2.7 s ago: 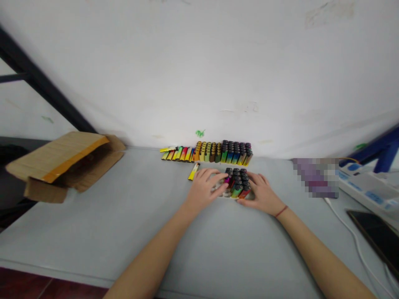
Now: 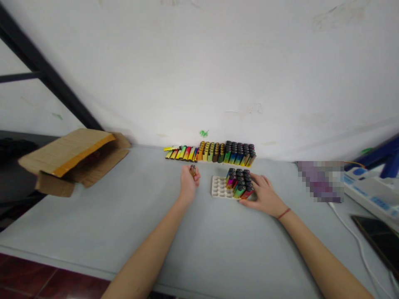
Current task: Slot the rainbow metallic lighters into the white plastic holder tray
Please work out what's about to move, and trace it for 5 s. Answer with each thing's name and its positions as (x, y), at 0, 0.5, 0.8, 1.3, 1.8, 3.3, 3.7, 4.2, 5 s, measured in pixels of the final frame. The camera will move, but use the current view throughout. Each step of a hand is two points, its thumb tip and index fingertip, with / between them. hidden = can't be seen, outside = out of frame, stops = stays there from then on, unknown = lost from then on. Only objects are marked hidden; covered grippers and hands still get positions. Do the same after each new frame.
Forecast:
white and yellow lighter: (193, 172) (210, 172) (226, 184) (229, 185) stops
white and yellow lighter: (172, 149) (172, 149) (172, 149) (172, 149) (172, 149) (197, 164) (199, 172) (199, 174) (203, 176)
left hand: (190, 164)/(195, 174) (212, 168)/(214, 169) (227, 179)/(227, 177) (229, 185)/(230, 181) (232, 188)/(232, 184) (203, 156)/(198, 161) (195, 160)/(201, 169) (197, 162)/(201, 176) (202, 165)/(204, 178)

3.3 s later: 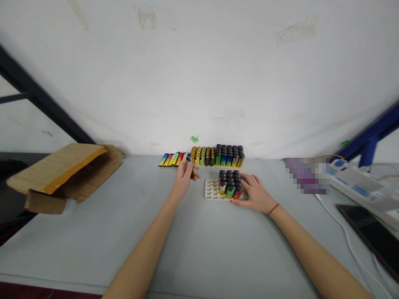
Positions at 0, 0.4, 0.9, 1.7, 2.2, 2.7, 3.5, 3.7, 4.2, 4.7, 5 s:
white and yellow lighter: (190, 169) (192, 177) (193, 179) (197, 180) (208, 183) (222, 191) stops
red and yellow lighter: (168, 159) (168, 159) (168, 159) (168, 159) (168, 159) (168, 159) (168, 159) (168, 159) (163, 166) (165, 175) (168, 168)
left hand: (195, 161)/(191, 166) (187, 165)/(194, 174) (190, 168)/(194, 181) (194, 170)/(197, 183) (210, 181)/(211, 182) (221, 192)/(223, 188) (179, 166)/(181, 160) (165, 165)/(164, 161) (166, 167)/(165, 165) (170, 177)/(169, 178) (178, 165)/(175, 164)

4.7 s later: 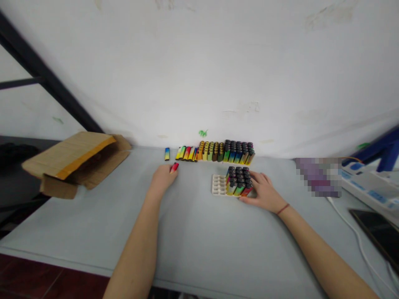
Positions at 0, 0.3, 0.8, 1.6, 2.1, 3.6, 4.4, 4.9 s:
red and yellow lighter: (174, 168) (178, 160) (201, 173) (200, 174) (201, 174) (223, 173) stops
blue and yellow lighter: (167, 154) (167, 154) (167, 154) (167, 154) (167, 154) (167, 154) (167, 165) (176, 164)
left hand: (176, 170)/(175, 171) (185, 159)/(182, 158) (195, 163)/(202, 177) (195, 168)/(202, 177) (197, 166)/(203, 177) (221, 172)/(225, 166) (167, 163)/(164, 167) (174, 164)/(176, 171)

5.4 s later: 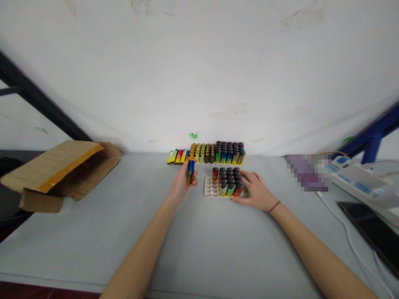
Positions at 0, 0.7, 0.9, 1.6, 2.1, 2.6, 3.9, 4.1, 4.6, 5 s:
blue and yellow lighter: (190, 172) (189, 176) (188, 176) (186, 175) (188, 176) (208, 177) (215, 178) stops
white and yellow lighter: (171, 156) (171, 156) (171, 156) (171, 156) (171, 156) (171, 156) (167, 160) (162, 173) (192, 169) (197, 168)
left hand: (189, 160)/(196, 163) (188, 165)/(192, 178) (186, 165)/(189, 177) (183, 164)/(188, 176) (186, 163)/(189, 171) (213, 177)/(213, 173) (166, 166)/(166, 168) (165, 175)/(162, 175) (196, 165)/(194, 166) (206, 167)/(200, 167)

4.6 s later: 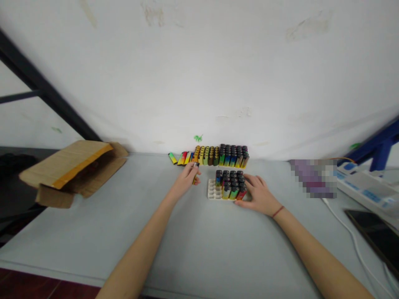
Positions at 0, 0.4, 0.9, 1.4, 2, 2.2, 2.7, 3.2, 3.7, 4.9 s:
white and yellow lighter: (196, 171) (201, 170) (199, 171) (195, 177) (185, 174) (190, 175) (190, 176) (209, 177) (219, 184) (219, 184)
left hand: (200, 167)/(198, 168) (210, 169)/(204, 169) (201, 164)/(202, 166) (191, 164)/(196, 181) (181, 164)/(188, 177) (185, 165)/(192, 178) (187, 168)/(193, 177) (210, 171)/(214, 173) (217, 180)/(218, 176) (176, 163)/(175, 158)

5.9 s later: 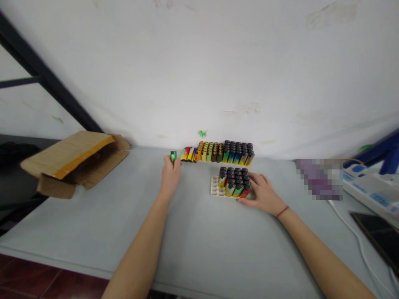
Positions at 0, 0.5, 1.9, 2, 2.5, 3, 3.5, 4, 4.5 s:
green and yellow lighter: (173, 158) (198, 170) (189, 170) (188, 170) (197, 170) (220, 182) (221, 183) stops
left hand: (178, 160)/(178, 160) (194, 157)/(200, 164) (185, 162)/(191, 171) (186, 163)/(190, 170) (193, 160)/(199, 167) (224, 179)/(226, 177) (222, 180)/(226, 178) (223, 184)/(227, 179) (188, 162)/(187, 153)

